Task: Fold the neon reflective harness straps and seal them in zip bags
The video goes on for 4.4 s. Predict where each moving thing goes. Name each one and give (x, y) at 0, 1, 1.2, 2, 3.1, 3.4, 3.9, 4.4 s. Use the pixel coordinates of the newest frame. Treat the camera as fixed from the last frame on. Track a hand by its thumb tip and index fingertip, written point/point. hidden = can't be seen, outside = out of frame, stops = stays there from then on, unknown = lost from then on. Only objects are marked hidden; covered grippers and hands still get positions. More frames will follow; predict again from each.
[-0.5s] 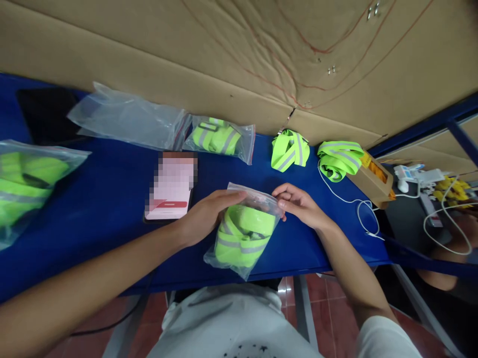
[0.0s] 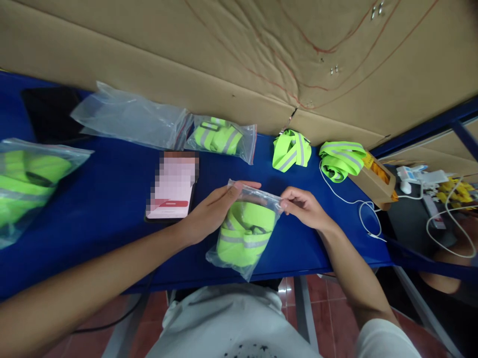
zip bag with folded neon harness: (245, 230) (245, 241) (242, 238) (245, 247) (245, 252) (246, 257) (260, 202) (237, 119)
left hand: (247, 183)/(258, 188) (254, 194)/(265, 196) (250, 189)/(260, 195) (256, 200)/(267, 203) (257, 210)/(256, 218) (253, 211)/(251, 221) (260, 220)/(256, 184) (231, 130)/(233, 95)
right hand: (279, 204)/(280, 208) (273, 216)/(275, 216) (273, 213)/(277, 213) (267, 218)/(272, 219) (262, 215)/(263, 218) (258, 219)/(257, 223) (300, 178)/(285, 185) (292, 183)/(277, 184)

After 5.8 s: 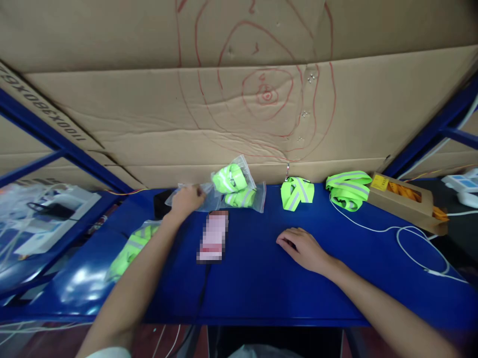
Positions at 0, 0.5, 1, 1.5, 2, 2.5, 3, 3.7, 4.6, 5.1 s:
clear zip bag: (196, 197) (267, 213) (261, 241) (267, 225) (272, 235) (265, 235) (260, 235) (257, 236) (253, 241) (253, 241)
neon reflective harness: (297, 192) (297, 192) (297, 192) (297, 192) (297, 192) (295, 189) (306, 204) (307, 205) (311, 234) (315, 233)
left hand: (205, 193)/(202, 195) (271, 244)/(271, 242) (278, 274)/(284, 231) (276, 258)/(276, 230) (271, 254)/(273, 222) (270, 253)/(270, 223) (269, 253)/(266, 223) (268, 251)/(267, 225) (289, 276)/(292, 238) (298, 320)/(305, 292)
right hand: (279, 241)/(278, 246) (280, 238)/(277, 239) (280, 246)/(278, 251) (287, 230)/(289, 234) (293, 220)/(288, 213) (296, 183)/(295, 177) (327, 169)/(326, 167) (281, 210)/(289, 206) (310, 307)/(305, 273) (311, 340)/(310, 313)

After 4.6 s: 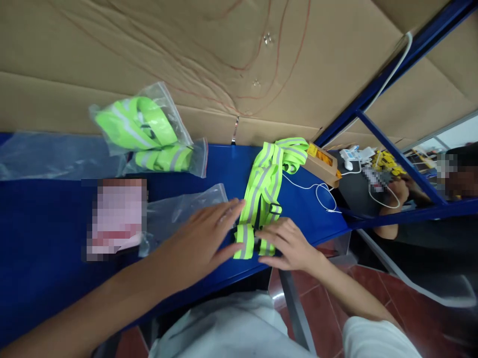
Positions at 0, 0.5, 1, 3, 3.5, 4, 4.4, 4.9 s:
neon reflective harness: (261, 197) (266, 197) (264, 193) hidden (220, 226) (232, 239) (254, 256) (256, 267)
left hand: (242, 241)/(245, 203) (249, 274)/(255, 249) (253, 264)/(255, 247) unknown
right hand: (259, 260)/(256, 233) (260, 284)/(258, 264) (261, 274)/(262, 237) unknown

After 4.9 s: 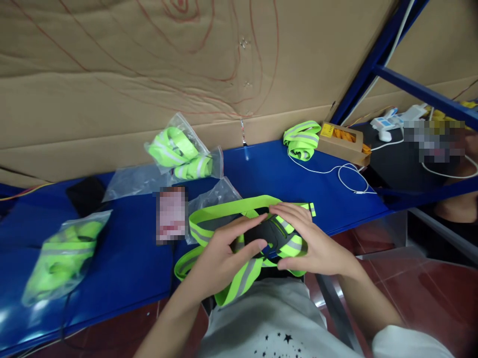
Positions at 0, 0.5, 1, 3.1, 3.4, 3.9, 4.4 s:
neon reflective harness: (250, 241) (273, 240) (283, 237) (225, 172) (210, 177) (228, 172) (231, 172)
left hand: (266, 241)/(269, 217) (292, 316)/(258, 177) (303, 256)/(311, 231) (237, 187)/(248, 194) (233, 187)/(243, 189) (249, 198)/(262, 187) (242, 197)/(244, 198)
right hand: (276, 271)/(270, 209) (299, 244)/(282, 231) unknown

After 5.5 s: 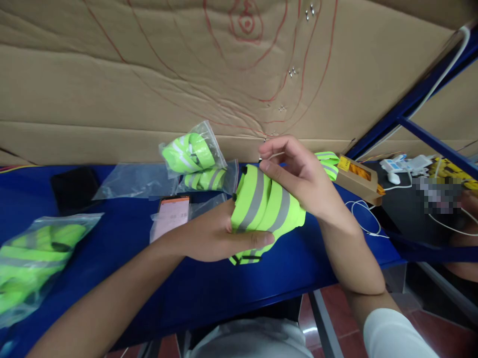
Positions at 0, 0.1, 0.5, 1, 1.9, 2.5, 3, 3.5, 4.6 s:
neon reflective harness: (264, 209) (266, 211) (255, 204) (271, 192) (258, 199) (258, 193) (264, 198) (251, 183) (245, 165)
left hand: (278, 241)/(271, 240) (278, 241)/(285, 239) (274, 219)/(277, 198) (277, 257)/(286, 231) (272, 232)/(279, 227) (269, 228)/(265, 215) (271, 232)/(267, 227) (266, 212)/(262, 224) (248, 189)/(242, 175)
right hand: (255, 165)/(254, 156) (259, 166)/(254, 167) (240, 206)/(232, 162) (260, 183)/(257, 172) (246, 217)/(229, 173) (239, 192)/(240, 170) (258, 151)/(256, 176) (233, 210)/(238, 155) (250, 167)/(250, 157)

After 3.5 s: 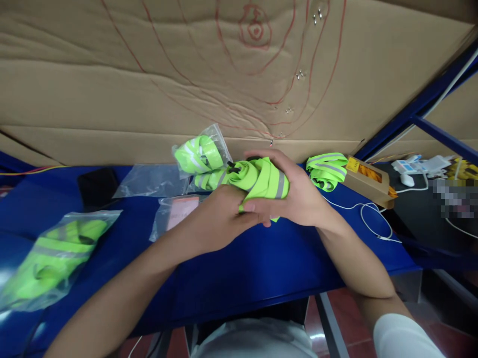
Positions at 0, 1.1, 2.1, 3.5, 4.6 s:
clear zip bag: (184, 216) (184, 216) (246, 229) (236, 211) (237, 227)
neon reflective harness: (258, 184) (253, 166) (293, 184) (276, 205) (271, 220)
left hand: (273, 212)/(269, 224) (256, 190)/(249, 176) (255, 243)/(274, 203) (271, 220)/(269, 186) (273, 242)/(277, 219)
right hand: (242, 209)/(247, 157) (258, 168)/(257, 158) (298, 181)/(296, 180) (271, 215)/(273, 195) (269, 235)/(267, 214)

